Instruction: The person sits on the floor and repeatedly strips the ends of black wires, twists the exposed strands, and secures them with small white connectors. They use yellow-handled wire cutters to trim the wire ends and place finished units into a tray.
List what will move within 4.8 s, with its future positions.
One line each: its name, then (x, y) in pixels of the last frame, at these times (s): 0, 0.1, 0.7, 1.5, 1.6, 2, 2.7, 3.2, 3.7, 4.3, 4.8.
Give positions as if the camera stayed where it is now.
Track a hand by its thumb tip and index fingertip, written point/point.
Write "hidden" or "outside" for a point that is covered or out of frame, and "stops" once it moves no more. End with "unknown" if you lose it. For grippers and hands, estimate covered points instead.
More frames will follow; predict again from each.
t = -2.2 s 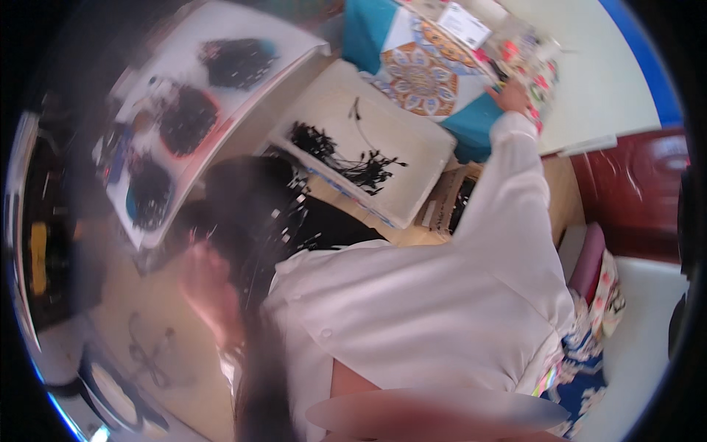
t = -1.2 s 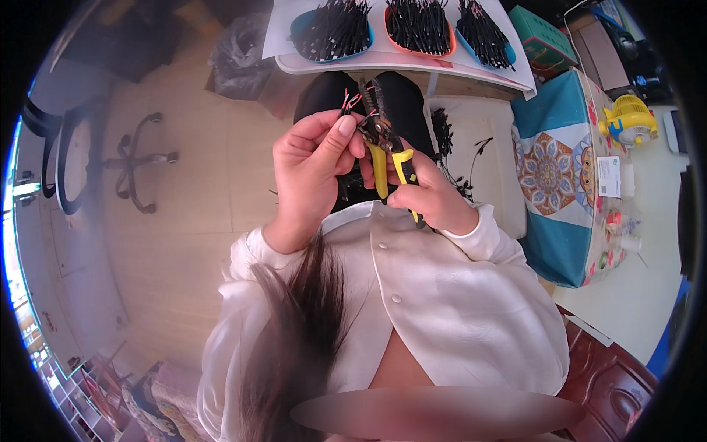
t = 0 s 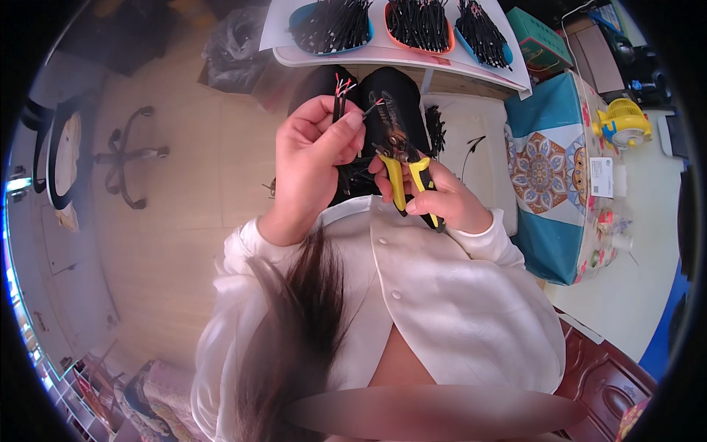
left hand: (351, 110)/(355, 108) (355, 113)/(359, 110) (367, 121)/(366, 120) (364, 119)/(365, 123) (363, 119)/(362, 123) (362, 119)/(366, 124) (360, 114)/(370, 125) (360, 113)/(371, 128) (351, 113)/(357, 130) (357, 113)/(365, 127) (359, 113)/(364, 131)
right hand: (413, 208)/(379, 170) (413, 208)/(378, 169) (406, 202)/(383, 164) (419, 187)/(399, 153) (419, 185)/(400, 155) (412, 184)/(399, 163) (410, 181)/(399, 164) (418, 184)/(400, 154) (408, 191)/(390, 169) (404, 187)/(389, 165) (407, 188)/(392, 159)

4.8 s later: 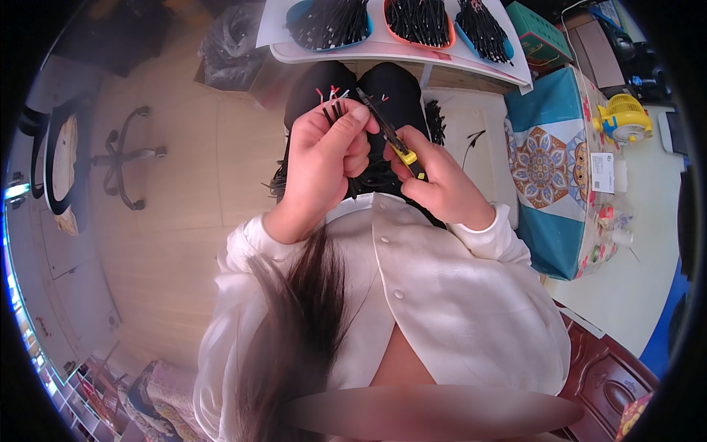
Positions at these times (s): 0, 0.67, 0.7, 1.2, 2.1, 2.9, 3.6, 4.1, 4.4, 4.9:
yellow-handled wire stripper: (398, 146) (400, 145) (401, 145) (467, 101) (427, 110) (405, 156) stops
bunch of black cables with red and white wire ends: (337, 116) (347, 132) (347, 132) (327, 128) (341, 136) (328, 135) stops
left hand: (360, 111)/(366, 129) (358, 112)/(357, 133) (358, 112)/(356, 133) (341, 114)/(347, 145) (366, 123)/(372, 130) (358, 126)/(370, 138) (360, 128)/(369, 144) (361, 129)/(371, 142) (356, 127)/(371, 142) (355, 128)/(371, 142)
right hand: (410, 185)/(394, 156) (413, 182)/(401, 157) (413, 182)/(401, 158) (467, 135)/(440, 95) (390, 137)/(396, 122) (413, 207)/(390, 180) (423, 203)/(404, 186) (427, 206)/(403, 186) (426, 205)/(401, 186) (420, 196)/(405, 181)

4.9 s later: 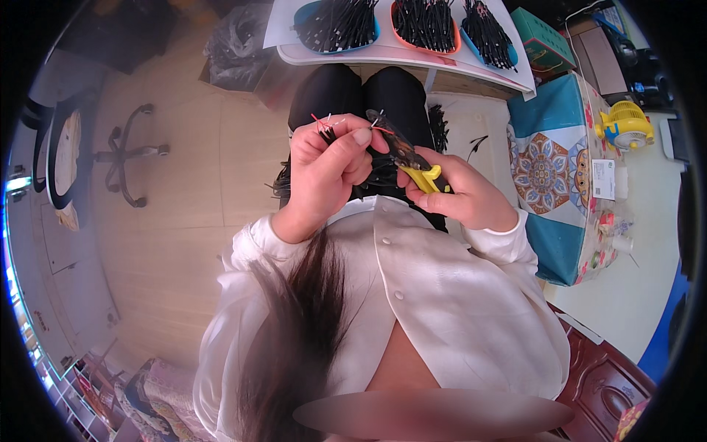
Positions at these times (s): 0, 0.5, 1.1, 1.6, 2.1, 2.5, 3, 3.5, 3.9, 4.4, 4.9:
yellow-handled wire stripper: (413, 162) (412, 163) (493, 115) (404, 173) (405, 170) (402, 170) (402, 171) (401, 172) (401, 172) (402, 172) (551, 159)
bunch of black cables with red and white wire ends: (330, 137) (331, 138) (323, 164) (338, 149) (341, 154) (338, 153) (342, 156) (341, 157) (339, 155) (341, 156) (313, 163)
left hand: (361, 131)/(378, 146) (361, 131)/(377, 146) (345, 156)/(362, 165) (361, 128)/(365, 129) (362, 130)/(364, 129) (360, 128)/(362, 127) (360, 133)/(358, 125) (359, 133)/(358, 130) (357, 133)/(359, 131) (356, 131)/(359, 129) (331, 149)/(343, 154)
right hand: (424, 200)/(409, 184) (425, 200)/(411, 187) (484, 131)/(477, 105) (410, 227)/(384, 190) (413, 227)/(389, 203) (411, 224)/(388, 201) (412, 218)/(390, 200) (412, 221)/(390, 200) (413, 219)/(393, 200) (410, 220)/(394, 202) (543, 148)/(545, 135)

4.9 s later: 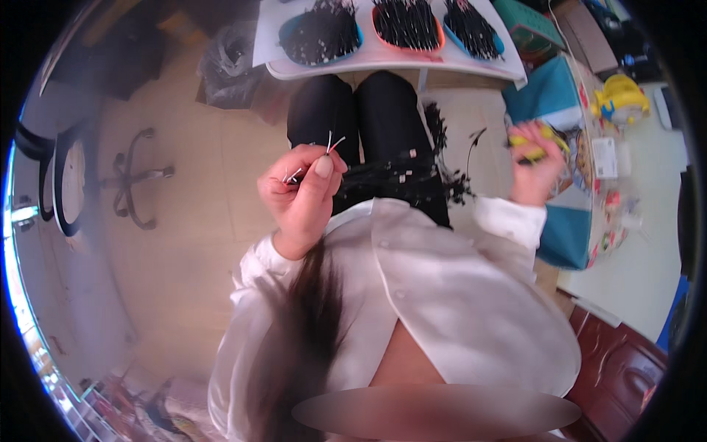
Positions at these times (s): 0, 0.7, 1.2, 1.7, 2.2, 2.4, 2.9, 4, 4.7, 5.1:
yellow-handled wire stripper: (539, 144) (593, 186) (596, 221) stops
bunch of black cables with red and white wire ends: (307, 175) (391, 127) (412, 136) (370, 132) (368, 134) (365, 132) (377, 135) (383, 139) (390, 145) (393, 148)
left hand: (323, 160)/(335, 163) (388, 120)/(405, 124) (408, 124)/(408, 132) (366, 133)/(364, 142) (366, 136)/(362, 142) (368, 137)/(357, 135) (373, 134)/(375, 140) (382, 140)/(375, 146) (386, 144)/(381, 153) (386, 145)/(392, 155)
right hand: (538, 134)/(538, 121) (585, 194)/(595, 204) (578, 169)/(581, 159) (403, 126)/(394, 109) (389, 135)/(397, 118) (394, 137)/(404, 127) (410, 131)/(410, 106) (401, 132)/(393, 127) (411, 141)/(395, 140) (404, 135)/(396, 135)

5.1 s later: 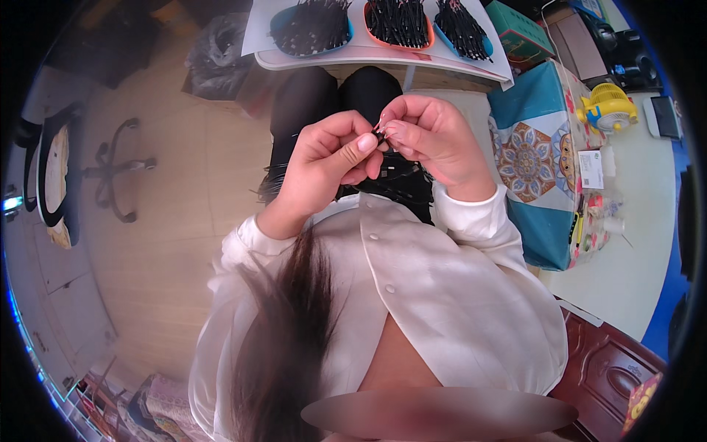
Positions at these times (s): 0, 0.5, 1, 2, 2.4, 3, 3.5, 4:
bunch of black cables with red and white wire ends: (378, 138) (384, 149) (343, 106) (351, 98) (360, 94) (373, 107) (375, 119) (378, 125)
left hand: (372, 136)/(377, 145) (379, 150)/(389, 158) (337, 59)/(362, 60) (335, 44)/(354, 44) (354, 78)/(373, 87) (365, 110)/(382, 118) (371, 121)/(387, 129) (376, 123)/(387, 137)
right hand: (390, 125)/(382, 126) (393, 126)/(388, 134) (389, 105)/(365, 96) (363, 130)/(371, 121) (396, 82)/(378, 72) (383, 86)/(378, 96) (381, 99)/(377, 107) (381, 105)/(380, 112)

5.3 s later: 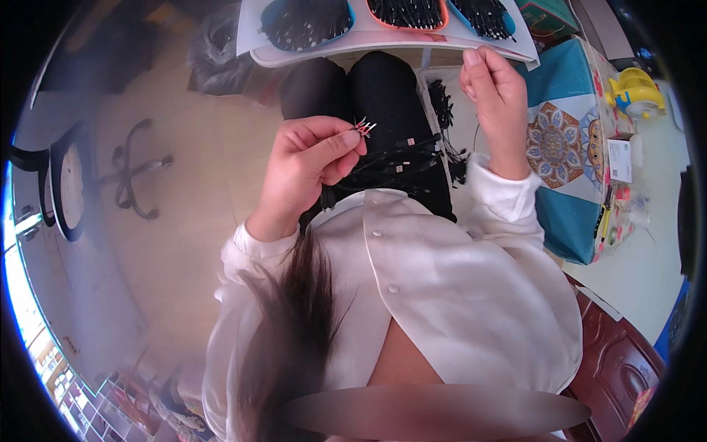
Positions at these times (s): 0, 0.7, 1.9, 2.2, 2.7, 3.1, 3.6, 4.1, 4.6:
bunch of black cables with red and white wire ends: (357, 135) (382, 154) (383, 157) (387, 162) (391, 163) (395, 169) (386, 166) (381, 172) (384, 176)
left hand: (354, 131)/(359, 145) (379, 157)/(382, 169) (381, 163)/(382, 166) (387, 170)/(388, 173) (390, 167)/(392, 172) (395, 174)/(396, 173) (379, 161)/(391, 174) (371, 168)/(382, 164) (382, 176)/(396, 171)
right hand: (442, 65)/(439, 65) (410, 153)/(405, 140) (418, 158)/(420, 135) (417, 162)/(415, 150) (423, 166)/(422, 152) (425, 164)/(423, 159) (404, 177)/(405, 153) (436, 131)/(441, 115) (407, 177)/(411, 165)

